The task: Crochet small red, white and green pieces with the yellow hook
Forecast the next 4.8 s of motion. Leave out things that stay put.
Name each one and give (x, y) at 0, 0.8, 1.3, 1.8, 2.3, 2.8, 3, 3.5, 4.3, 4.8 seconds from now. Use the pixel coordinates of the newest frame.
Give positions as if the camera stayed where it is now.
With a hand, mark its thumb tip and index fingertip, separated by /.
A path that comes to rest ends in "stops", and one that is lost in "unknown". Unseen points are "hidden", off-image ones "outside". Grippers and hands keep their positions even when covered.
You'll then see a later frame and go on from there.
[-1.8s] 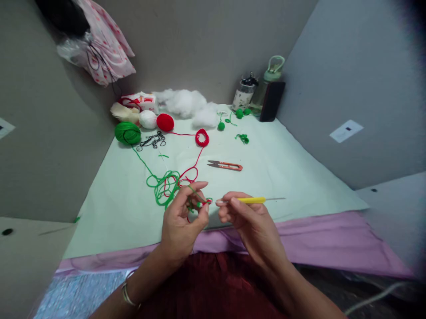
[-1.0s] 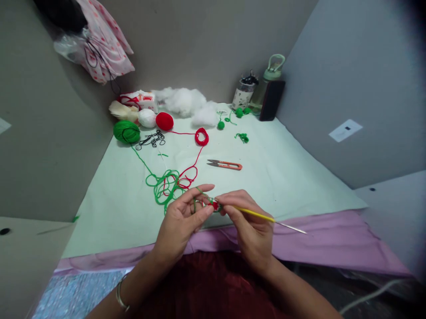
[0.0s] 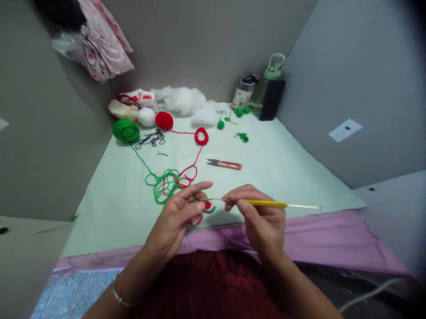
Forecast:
yellow crochet hook: (265, 203) (254, 198) (268, 205) (265, 204) (262, 206) (231, 244) (254, 213) (245, 229) (243, 233) (238, 238)
left hand: (210, 201)/(210, 183) (216, 200)/(213, 181) (214, 197)/(208, 193) (213, 197)/(207, 197) (214, 197)/(209, 199) (215, 201)/(206, 175) (213, 199)/(211, 179) (214, 200)/(211, 178) (213, 197)/(214, 183) (216, 200)/(211, 178)
right hand: (238, 199)/(232, 198) (228, 194)/(223, 193) (237, 199)/(229, 198) (233, 200)/(226, 199) (230, 202)/(222, 201) (214, 213)/(204, 207) (222, 205)/(213, 200) (217, 206)/(209, 199) (218, 209)/(206, 201) (212, 210)/(203, 203)

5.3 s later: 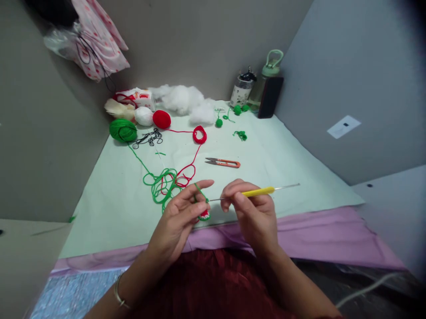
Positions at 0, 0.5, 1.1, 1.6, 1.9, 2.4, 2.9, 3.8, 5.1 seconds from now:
yellow crochet hook: (257, 192) (232, 240) (239, 233) (259, 191) (253, 212) (220, 177) (219, 176) (210, 139) (212, 144)
small red, white and green crochet piece: (204, 213) (208, 213) (209, 214) (202, 218) (209, 219) (207, 188) (206, 189) (206, 154) (203, 158)
left hand: (211, 202)/(209, 183) (215, 196)/(212, 178) (215, 198)/(209, 175) (211, 202)/(215, 184) (219, 202)/(211, 189) (207, 184)/(209, 183) (199, 187)/(198, 195) (203, 135)/(195, 143) (197, 145)/(196, 149)
right hand: (233, 193)/(224, 197) (213, 211)/(202, 203) (214, 207)/(205, 196) (239, 190)/(233, 195) (230, 188)/(221, 183) (205, 187)/(206, 187) (206, 187)/(211, 200) (198, 139)/(204, 149) (201, 145)/(207, 156)

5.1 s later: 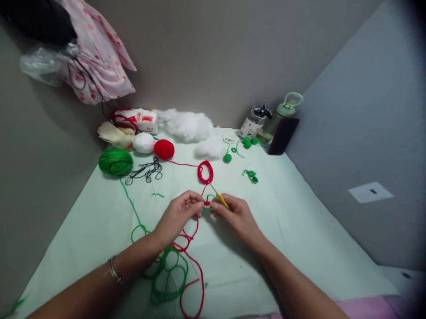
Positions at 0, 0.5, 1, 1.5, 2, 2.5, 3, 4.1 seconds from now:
yellow crochet hook: (223, 201) (245, 201) (174, 299) (186, 315) (201, 232) (200, 232) (291, 292) outside
small red, white and green crochet piece: (208, 205) (236, 185) stops
loose green yarn: (166, 270) (166, 270) (160, 281) (163, 273) (144, 249) (139, 256) (113, 263) (113, 263)
loose red yarn: (188, 241) (188, 241) (188, 241) (188, 241) (189, 253) (181, 252) outside outside
left hand: (206, 202)/(203, 203) (188, 187)/(185, 183) (157, 273)/(149, 279) (150, 306)/(145, 317) (173, 266)/(171, 261) (156, 245)/(154, 241) (238, 315)/(245, 295) outside
right hand: (211, 203)/(215, 214) (236, 205)/(234, 207) (174, 314)/(171, 305) (190, 314)/(182, 308) (206, 238)/(199, 239) (204, 236)/(201, 241) (259, 285)/(254, 291) (261, 305)/outside

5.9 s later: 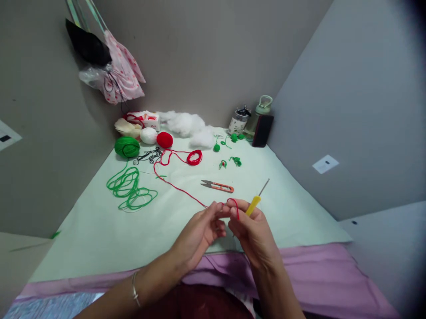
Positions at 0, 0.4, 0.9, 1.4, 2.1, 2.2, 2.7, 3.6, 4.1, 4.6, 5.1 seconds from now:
yellow crochet hook: (253, 206) (271, 200) (260, 212) (256, 209) (242, 210) (242, 210) (240, 210) (249, 213) (268, 224) (240, 261) (258, 231)
loose red yarn: (176, 187) (185, 193) (182, 191) (181, 190) stops
left hand: (223, 203)/(229, 209) (213, 201)/(211, 205) (228, 212)/(229, 224) (218, 206)/(214, 216) (218, 215)/(216, 216) (218, 216)/(215, 219) (214, 213)/(212, 219) (228, 223)/(224, 227) (211, 208)/(207, 212) (216, 213)/(211, 218) (217, 217)/(212, 223)
right hand: (230, 206)/(226, 204) (252, 197)/(249, 197) (232, 208)/(232, 207) (231, 209)/(229, 209) (220, 211)/(220, 213) (220, 211)/(220, 213) (218, 211)/(217, 214) (225, 206)/(227, 208) (261, 214)/(240, 222) (222, 233)/(214, 223) (233, 222)/(223, 222)

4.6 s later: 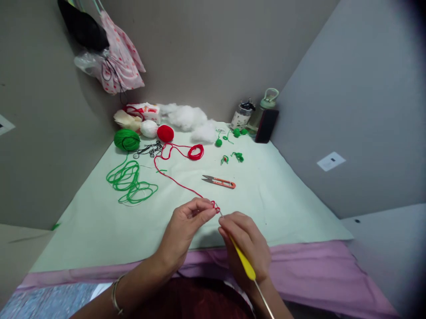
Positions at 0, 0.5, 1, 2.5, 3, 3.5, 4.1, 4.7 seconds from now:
yellow crochet hook: (242, 258) (261, 228) (255, 212) (271, 229) (272, 222) (248, 251) stops
loose red yarn: (178, 183) (179, 184) (179, 184) (179, 193) stops
left hand: (218, 208)/(213, 213) (219, 213)/(214, 219) (221, 215)/(218, 219) (232, 213)/(228, 189) (237, 225)/(227, 185) (235, 214)/(224, 187) (234, 213)/(229, 191) (232, 213)/(228, 193)
right hand: (224, 229)/(216, 219) (235, 218)/(225, 218) (239, 208)/(231, 212) (242, 215)/(235, 215) (246, 212)/(238, 213) (230, 220)/(222, 214) (232, 217)/(227, 209) (230, 218)/(226, 210)

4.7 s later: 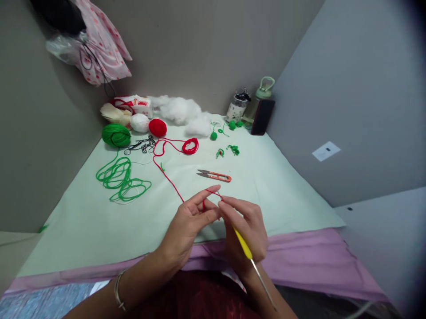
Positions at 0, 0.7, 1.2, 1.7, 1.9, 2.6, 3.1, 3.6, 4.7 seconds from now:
yellow crochet hook: (243, 243) (266, 224) (266, 216) (245, 247) (271, 220) (265, 213) (245, 245) (260, 218) (265, 233)
loose red yarn: (173, 186) (173, 184) (172, 186) (173, 185) (173, 185) (174, 184) (175, 184) (175, 182) (177, 177)
left hand: (226, 207)/(222, 186) (220, 204)/(218, 182) (224, 205)/(223, 188) (225, 205)/(225, 191) (219, 203)/(222, 191) (222, 204)/(225, 195) (228, 206)/(228, 192) (225, 206)/(219, 182) (222, 203)/(218, 184)
right hand: (225, 212)/(220, 204) (236, 214)/(224, 209) (241, 207)/(231, 207) (225, 216)/(219, 207) (244, 208)/(236, 205) (239, 204)/(230, 204) (227, 214)/(219, 206) (234, 207)/(225, 206) (235, 217)/(226, 211)

